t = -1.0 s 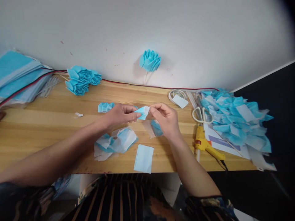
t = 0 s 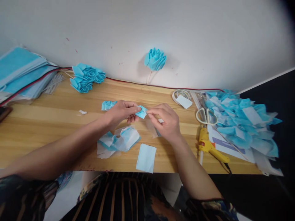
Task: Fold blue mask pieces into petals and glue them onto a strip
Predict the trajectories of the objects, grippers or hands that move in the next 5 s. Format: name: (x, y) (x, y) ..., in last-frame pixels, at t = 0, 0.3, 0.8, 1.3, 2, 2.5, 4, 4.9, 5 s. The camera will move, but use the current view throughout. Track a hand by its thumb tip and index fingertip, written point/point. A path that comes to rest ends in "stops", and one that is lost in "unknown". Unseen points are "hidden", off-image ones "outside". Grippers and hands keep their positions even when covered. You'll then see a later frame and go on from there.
yellow hot glue gun: (206, 144) (206, 144) (206, 144) (206, 144) (206, 144) (206, 144) (206, 144) (220, 141) (227, 138)
left hand: (143, 109)/(138, 116) (145, 109)/(139, 116) (146, 108)/(141, 114) (142, 111)/(139, 113) (143, 115)/(141, 117) (146, 113)/(146, 111) unknown
right hand: (151, 114)/(146, 114) (149, 114)/(143, 115) (150, 114)/(143, 114) (154, 111)/(152, 107) (150, 116)/(146, 103) (153, 112)/(153, 105) (163, 109)/(157, 103) (213, 149)/(224, 130) (217, 143)/(233, 126)

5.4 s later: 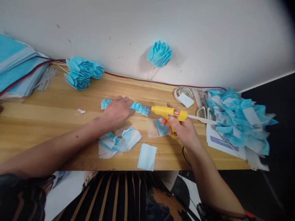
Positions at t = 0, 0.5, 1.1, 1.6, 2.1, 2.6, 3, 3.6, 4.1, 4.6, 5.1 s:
yellow hot glue gun: (170, 115) (161, 114) (160, 111) (172, 114) (192, 124) (195, 127) stops
right hand: (166, 116)/(161, 111) (156, 116)/(155, 108) (154, 115)/(154, 107) (168, 117)/(174, 99) (196, 131)/(198, 114) (152, 106)/(149, 108) (150, 107)/(148, 109) (146, 104)/(145, 106) (146, 105)/(144, 106) (153, 103)/(145, 98) (146, 112)/(139, 111)

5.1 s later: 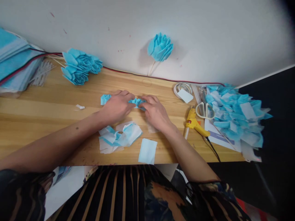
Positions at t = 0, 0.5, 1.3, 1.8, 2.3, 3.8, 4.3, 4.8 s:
folded blue mask petal: hidden hidden (142, 104) (140, 95) stops
strip of blue petals: (124, 102) (124, 102) (124, 103) (122, 93) (121, 90) stops
blue and white mask square: (156, 127) (156, 127) (156, 127) (156, 127) (156, 127) (158, 121) (153, 108) (151, 103)
left hand: (132, 106)/(133, 107) (127, 87)/(125, 90) (105, 107)/(109, 92) (106, 93)/(109, 82) (88, 89)/(90, 89) (138, 132)/(149, 117) (154, 107)/(145, 112) (147, 103)/(142, 105)
right hand: (146, 107)/(139, 107) (147, 108)/(138, 107) (143, 112)/(141, 92) (137, 98)/(134, 82) (176, 112)/(169, 109) (163, 118)/(161, 117) (155, 106)/(155, 96) (158, 96)/(158, 88)

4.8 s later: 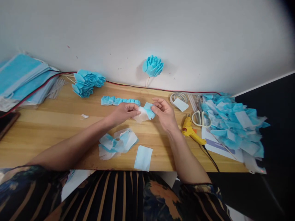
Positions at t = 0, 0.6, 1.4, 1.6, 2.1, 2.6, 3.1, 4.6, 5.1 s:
blue and white mask square: (145, 113) (147, 114) (145, 110) (148, 108) (142, 112) (141, 111) (142, 110) (140, 113) (141, 113)
left hand: (142, 113)/(139, 114) (143, 114)/(143, 114) (141, 106)/(143, 112) (139, 103)/(136, 111) (143, 113)/(140, 95) (140, 108)/(140, 96) (143, 112)/(140, 94) (141, 110)/(138, 108) (138, 108)/(137, 96)
right hand: (152, 107)/(152, 100) (157, 104)/(158, 98) (151, 109)/(149, 110) (152, 107)/(151, 109) (147, 111)/(147, 113) (149, 110)/(148, 113) (150, 110)/(148, 112) (147, 112)/(145, 113) (149, 110)/(146, 111)

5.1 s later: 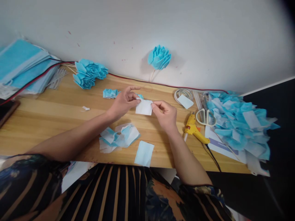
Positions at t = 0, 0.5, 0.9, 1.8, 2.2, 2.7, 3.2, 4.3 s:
blue and white mask square: (144, 107) (146, 104) (144, 105) (145, 106) (145, 105) (145, 106) (145, 104) (149, 99)
left hand: (141, 102)/(140, 89) (140, 96)/(141, 87) (145, 101)/(137, 107) (143, 100)/(136, 109) (143, 100)/(137, 109) (143, 100)/(136, 109) (142, 100)/(135, 109) (139, 100)/(145, 98)

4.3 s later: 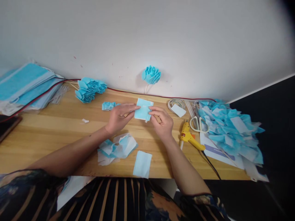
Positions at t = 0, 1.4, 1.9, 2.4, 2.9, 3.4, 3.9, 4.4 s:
blue and white mask square: (144, 110) (144, 119) (144, 122) (142, 116) (144, 114) (140, 121) (138, 115) (139, 115)
left hand: (135, 112)/(141, 109) (142, 117)/(141, 117) (142, 117)/(139, 121) (139, 111)/(137, 116) (132, 101)/(135, 105) (141, 117)/(141, 119) (138, 109)/(136, 111) (136, 105)/(138, 104)
right hand: (152, 115)/(148, 115) (149, 115)/(148, 118) (149, 114)/(148, 118) (154, 111)/(149, 104) (150, 113)/(150, 114) (143, 119)/(143, 111) (144, 118)/(141, 111) (145, 117)/(146, 120)

